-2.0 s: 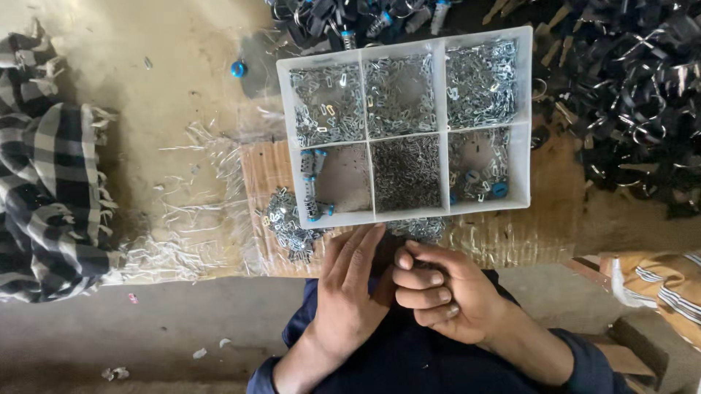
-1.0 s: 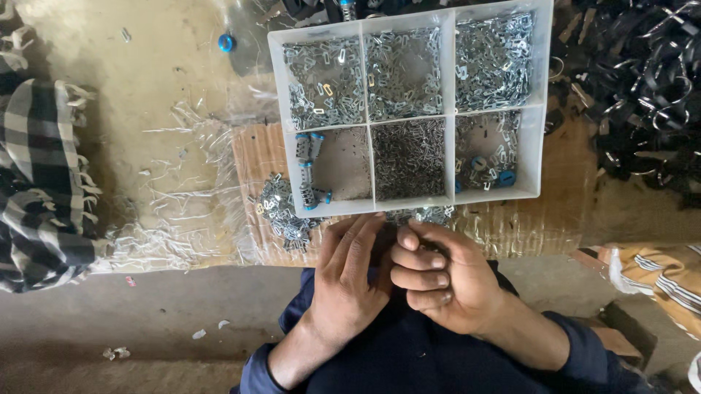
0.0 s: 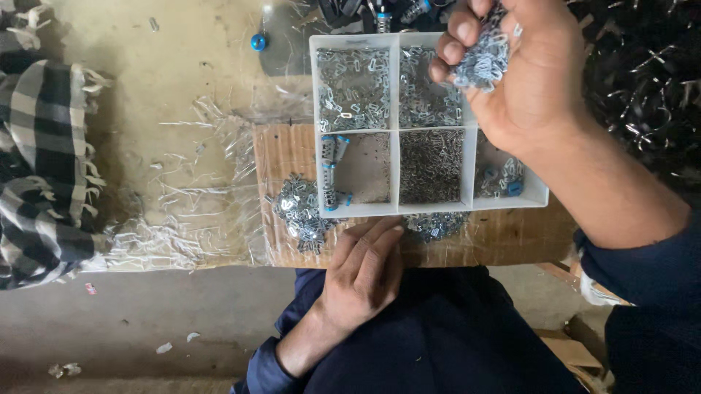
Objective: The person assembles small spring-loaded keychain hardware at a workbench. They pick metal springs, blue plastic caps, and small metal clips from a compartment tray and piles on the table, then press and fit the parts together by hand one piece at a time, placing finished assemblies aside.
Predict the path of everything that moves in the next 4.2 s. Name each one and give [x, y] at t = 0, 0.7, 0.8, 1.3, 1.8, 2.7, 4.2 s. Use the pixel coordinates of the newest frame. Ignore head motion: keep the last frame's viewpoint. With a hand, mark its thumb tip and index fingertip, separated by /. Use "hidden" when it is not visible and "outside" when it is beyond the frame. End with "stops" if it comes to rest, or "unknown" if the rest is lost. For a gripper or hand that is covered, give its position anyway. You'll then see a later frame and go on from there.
handful of small silver metal clips: [483, 57] [427, 90] stops
left hand: [391, 245]/[395, 227] [387, 250]/[393, 227] [390, 251]/[396, 228] [402, 239]/[401, 205] [411, 238]/[422, 223] [405, 239]/[416, 226] [401, 245]/[407, 228]
right hand: outside/[496, 28] [491, 105]/[430, 7] [498, 115]/outside [507, 247]/[513, 223] [502, 254]/[509, 216] [499, 121]/[492, 80] [504, 161]/[482, 122]

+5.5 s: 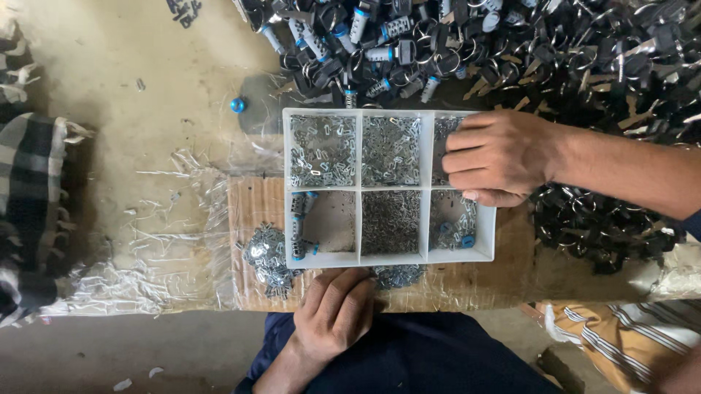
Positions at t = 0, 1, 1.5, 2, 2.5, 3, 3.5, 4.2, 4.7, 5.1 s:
handful of small silver metal clips: hidden [472, 162] [481, 165] [554, 183] [547, 319] [517, 309] [511, 305] [508, 303] [506, 303] [502, 300]
left hand: [363, 289]/[366, 277] [370, 304]/[372, 291] [374, 304]/[373, 294] [364, 324]/[368, 317] [482, 330]/[492, 297] [474, 316]/[499, 283] [475, 314]/[499, 280] [468, 331]/[479, 306] [466, 329]/[491, 297] [453, 321]/[476, 282]
right hand: [466, 187]/[472, 180] [461, 193]/[494, 185] [461, 166]/[498, 174] [569, 132]/[583, 185] [585, 286]/[571, 324] [567, 286]/[542, 306] [574, 290]/[543, 305] [575, 288]/[547, 307] [571, 290]/[540, 307] [569, 291]/[538, 302]

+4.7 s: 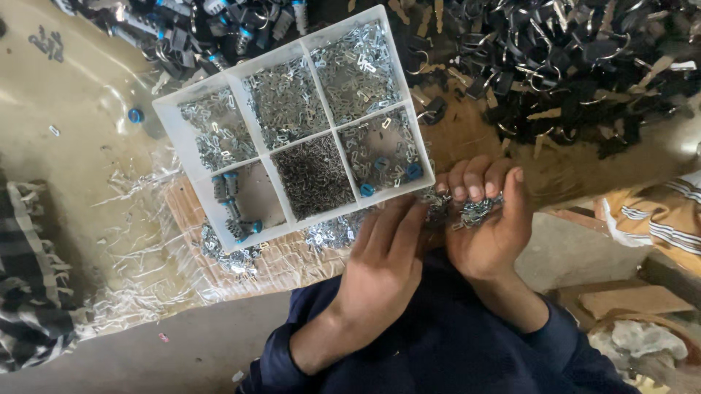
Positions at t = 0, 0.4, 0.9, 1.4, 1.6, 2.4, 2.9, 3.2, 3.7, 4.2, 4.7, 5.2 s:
handful of small silver metal clips: [469, 210] [463, 208] [458, 212] [441, 201] [437, 202] [414, 203] stops
left hand: [408, 251]/[415, 207] [399, 247]/[403, 197] [401, 242]/[405, 191] [401, 240]/[399, 196] [393, 248]/[397, 200] [380, 261]/[381, 249] [407, 246]/[409, 231] [427, 236]/[414, 229] [408, 242]/[401, 237] [329, 290]/[325, 291] [259, 282]/[195, 243] [237, 231]/[207, 217]
right hand: [521, 168]/[491, 201] [514, 169]/[485, 196] [506, 181]/[472, 202] [529, 207]/[467, 166] [533, 217]/[469, 172] [515, 229]/[461, 160] [555, 253]/[502, 142] [471, 192]/[478, 138] [447, 205]/[452, 179] [404, 237]/[446, 189] [389, 239]/[420, 171] [406, 206]/[423, 160]

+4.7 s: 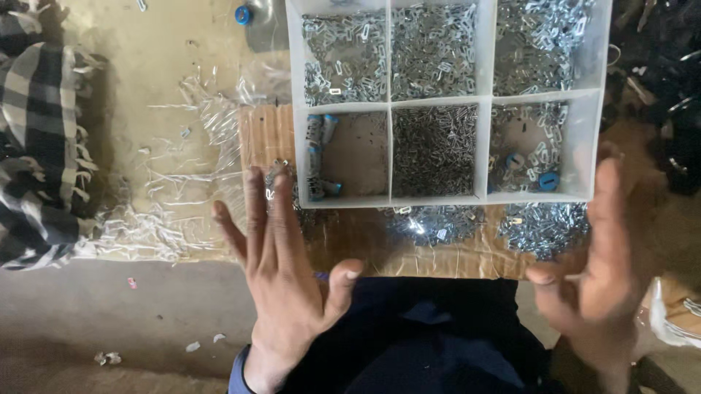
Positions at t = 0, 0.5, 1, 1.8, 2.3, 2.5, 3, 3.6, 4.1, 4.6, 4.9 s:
blue-capped slotted metal cylinder: [328, 129] [328, 129] [333, 124] [581, 67] [506, 113] [503, 117] [499, 125] [497, 131] [496, 136] [488, 135] [482, 132]
left hand: [346, 260]/[272, 182] [338, 182]/[311, 150] [357, 144]/[340, 130] [472, 137]/[469, 112] [482, 137]/[478, 112] [484, 127]/[488, 109] [499, 122]/[491, 104] [498, 113]/[473, 95] [494, 111]/[473, 100] [492, 120]/[477, 113] [486, 122]/[462, 107]
right hand: [516, 259]/[610, 181] [596, 220]/[653, 164] [527, 82]/[517, 61] [605, 58]/[618, 16] [544, 113]/[551, 66] [526, 122]/[542, 67] [520, 128]/[539, 72] [514, 126]/[531, 87] [513, 131]/[532, 96] [512, 126]/[523, 100] [510, 125]/[517, 98]

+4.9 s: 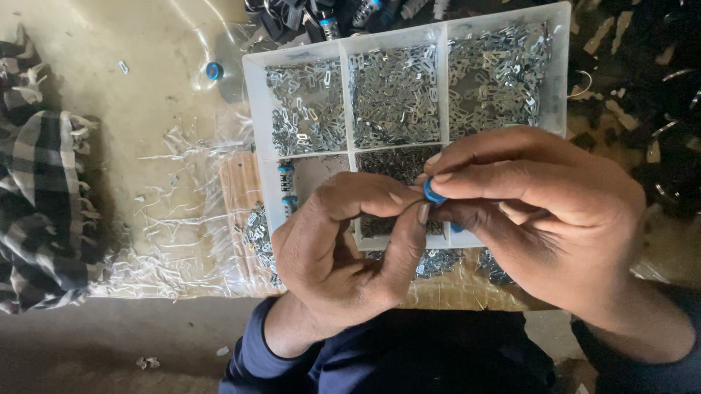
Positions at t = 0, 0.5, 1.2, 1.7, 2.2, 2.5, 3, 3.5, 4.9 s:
blue-capped slotted metal cylinder: [434, 195] [427, 202] [457, 164] [448, 186] [461, 161] [462, 155] [441, 187] [441, 185] [437, 193]
left hand: [417, 207]/[388, 198] [416, 212]/[382, 198] [431, 192]/[423, 173] [430, 198]/[417, 185] [420, 183]/[413, 164] [433, 184]/[426, 167] [418, 198]/[409, 184] [425, 190]/[404, 175] [426, 196]/[410, 186]
right hand: [448, 202]/[446, 182] [447, 207]/[442, 202] [463, 184]/[472, 138] [457, 194]/[468, 166] [463, 182]/[472, 138] [465, 178]/[475, 132] [449, 197]/[459, 161] [446, 198]/[453, 165] [431, 219]/[454, 181]

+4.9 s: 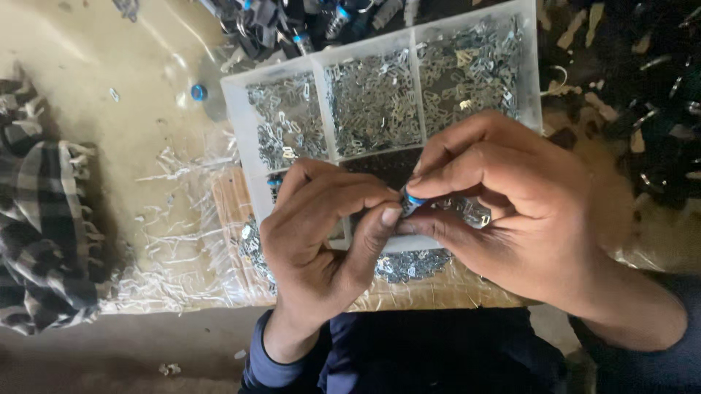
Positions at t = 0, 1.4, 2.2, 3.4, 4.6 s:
blue-capped slotted metal cylinder: [412, 201] [402, 187] [408, 201] [418, 207] [410, 197]
left hand: [401, 205]/[385, 196] [369, 195]/[355, 184] [381, 202]/[373, 190] [398, 233]/[382, 216] [384, 208]/[361, 199]
right hand: [409, 226]/[426, 189] [407, 207]/[404, 165] [420, 221]/[414, 175] [415, 223]/[430, 193] [420, 207]/[425, 177]

